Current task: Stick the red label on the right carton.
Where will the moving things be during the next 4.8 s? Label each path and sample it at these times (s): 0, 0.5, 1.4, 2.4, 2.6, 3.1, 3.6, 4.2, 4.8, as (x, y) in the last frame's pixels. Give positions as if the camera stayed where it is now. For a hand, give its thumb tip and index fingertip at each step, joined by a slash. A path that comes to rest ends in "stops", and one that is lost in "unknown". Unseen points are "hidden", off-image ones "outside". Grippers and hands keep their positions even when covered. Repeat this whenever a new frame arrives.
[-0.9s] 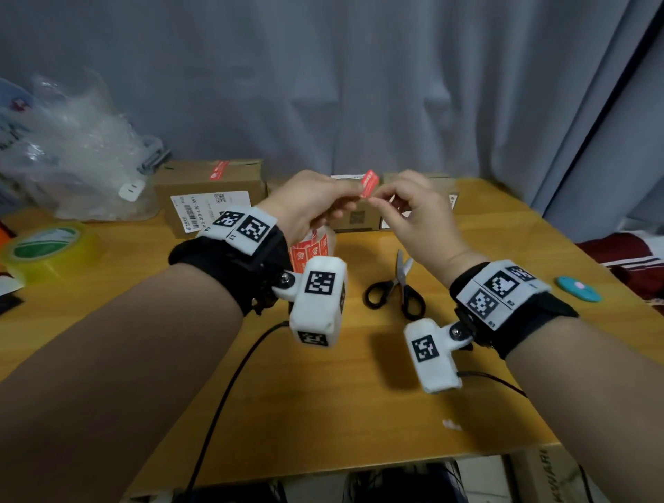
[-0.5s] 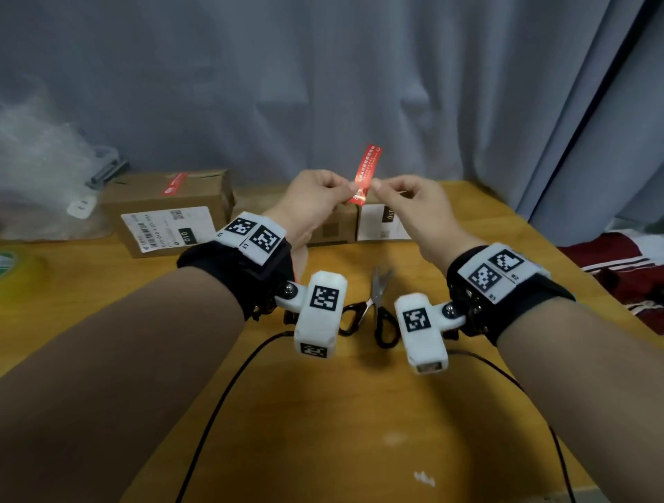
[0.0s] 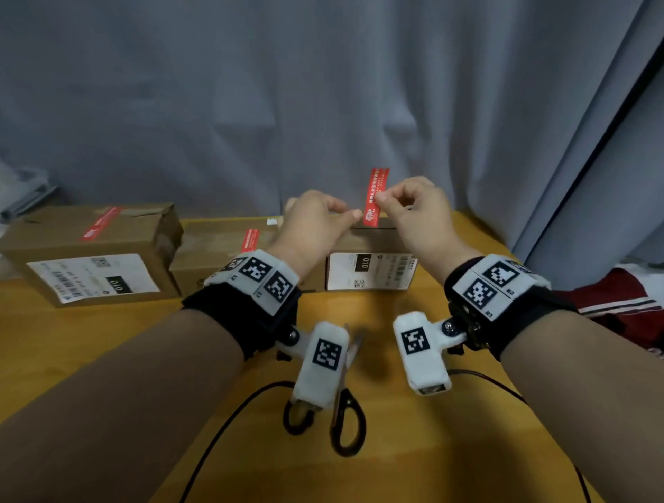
red label: (376, 197) (374, 216) (369, 224) (365, 227) (369, 228) (368, 230) (368, 230) (367, 230) (367, 237)
left hand: (360, 206)/(350, 208) (359, 244)/(354, 217) (359, 245)/(353, 219) (367, 247)/(357, 221) (367, 247)/(356, 220) (364, 248)/(354, 220) stops
right hand: (377, 191)/(378, 202) (373, 213)/(378, 220) (355, 223)/(360, 228) (353, 224)/(378, 232) (355, 224)/(374, 226) (371, 247)/(356, 247) (364, 232)/(352, 218) (371, 242)/(356, 241) (373, 228)/(359, 219)

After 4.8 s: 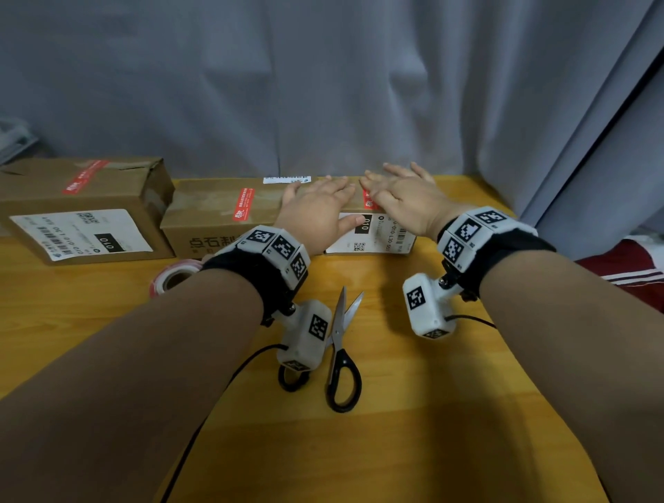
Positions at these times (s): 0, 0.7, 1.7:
red label: (368, 197) (367, 196) (365, 184)
left hand: (363, 211)/(354, 179) (355, 210)/(350, 182) (329, 199)/(327, 182)
right hand: (376, 188)/(361, 179) (374, 188)/(360, 188) (382, 205)/(359, 191)

